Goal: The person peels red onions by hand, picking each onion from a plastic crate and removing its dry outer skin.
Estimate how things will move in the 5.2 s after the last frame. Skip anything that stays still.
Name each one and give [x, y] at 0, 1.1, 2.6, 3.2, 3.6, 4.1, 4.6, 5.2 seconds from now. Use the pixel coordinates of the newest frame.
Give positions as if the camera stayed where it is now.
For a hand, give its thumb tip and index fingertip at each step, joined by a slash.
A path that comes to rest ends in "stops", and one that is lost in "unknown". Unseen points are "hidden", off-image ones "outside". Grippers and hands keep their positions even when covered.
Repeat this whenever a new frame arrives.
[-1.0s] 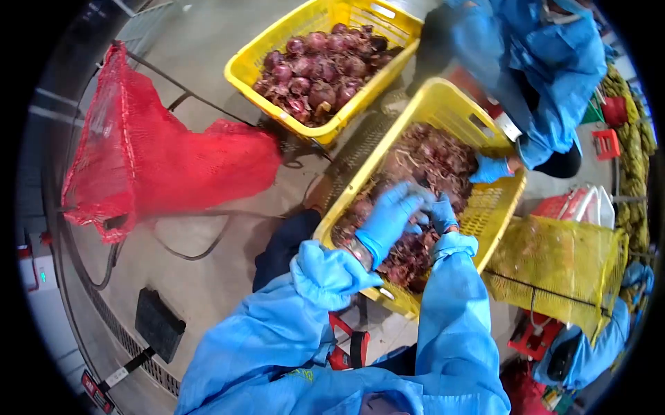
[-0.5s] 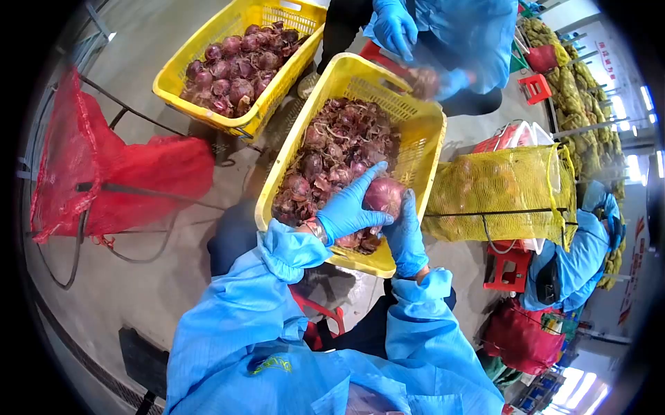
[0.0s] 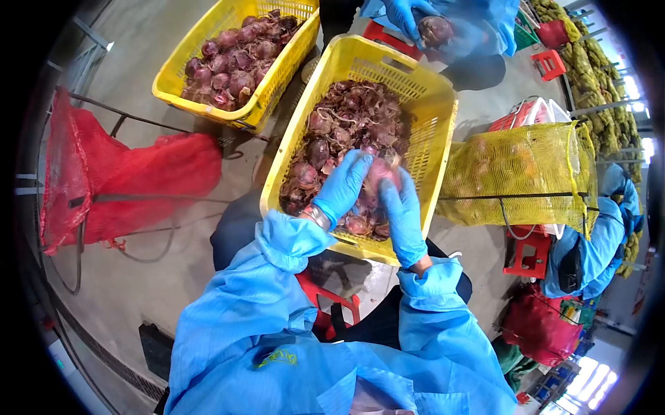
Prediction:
large red onion: [380, 178] [384, 178] [367, 179] [402, 187] [389, 149] [383, 155] [374, 152] [399, 161]
left hand: [369, 158]/[372, 160] [382, 190]/[388, 151] [350, 165]/[363, 167] [397, 147]/[410, 147] [389, 146]/[381, 120] [372, 134]/[376, 126] [363, 131]/[377, 127] [393, 172]/[382, 132]
right hand: [387, 181]/[389, 166] [370, 209]/[404, 150] [366, 193]/[366, 180] [440, 150]/[429, 143] [397, 164]/[400, 180] [409, 175]/[403, 181] [460, 159]/[449, 151] [403, 191]/[415, 135]

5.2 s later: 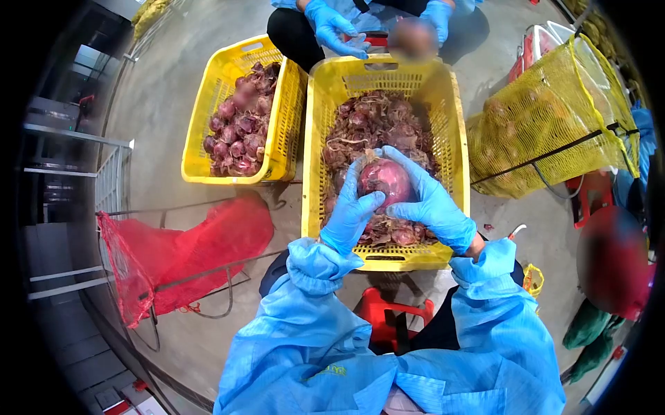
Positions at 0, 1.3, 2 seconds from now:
large red onion: [384, 183] [393, 190] [395, 193]
left hand: [381, 196]/[366, 156] [378, 199]/[375, 161] [378, 197]/[378, 166]
right hand: [390, 215]/[389, 151] [392, 218]/[401, 160] [398, 218]/[408, 163]

